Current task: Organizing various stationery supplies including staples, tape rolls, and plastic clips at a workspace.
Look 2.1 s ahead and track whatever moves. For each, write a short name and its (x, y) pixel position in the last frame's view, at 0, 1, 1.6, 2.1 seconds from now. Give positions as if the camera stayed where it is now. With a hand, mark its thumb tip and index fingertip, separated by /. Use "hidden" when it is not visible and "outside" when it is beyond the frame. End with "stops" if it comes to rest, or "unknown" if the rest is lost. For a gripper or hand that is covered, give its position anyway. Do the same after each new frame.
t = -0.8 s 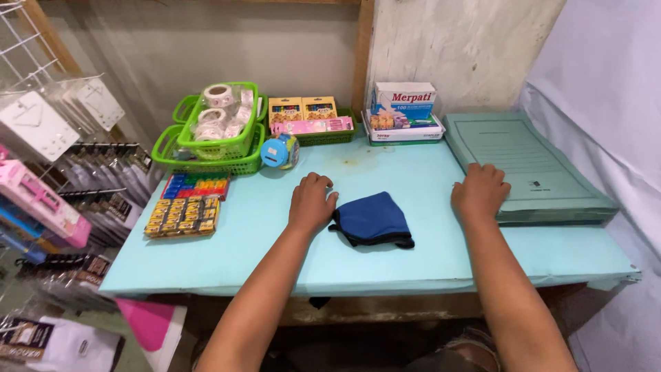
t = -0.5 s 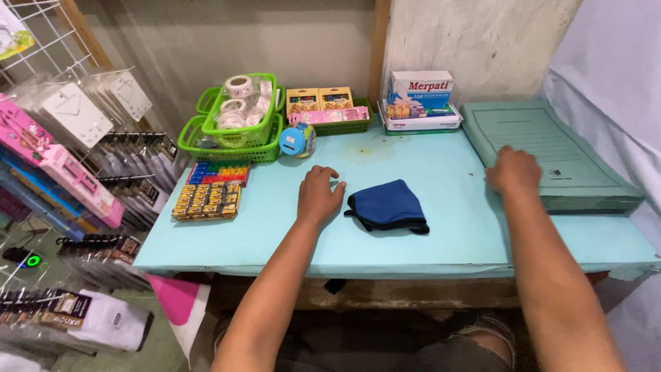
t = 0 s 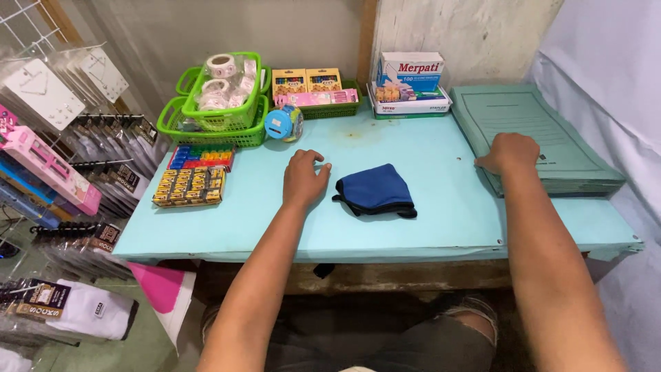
right hand: (476, 167)/(499, 154) (473, 172)/(501, 153) (481, 158)/(501, 143) (510, 139)/(517, 142)

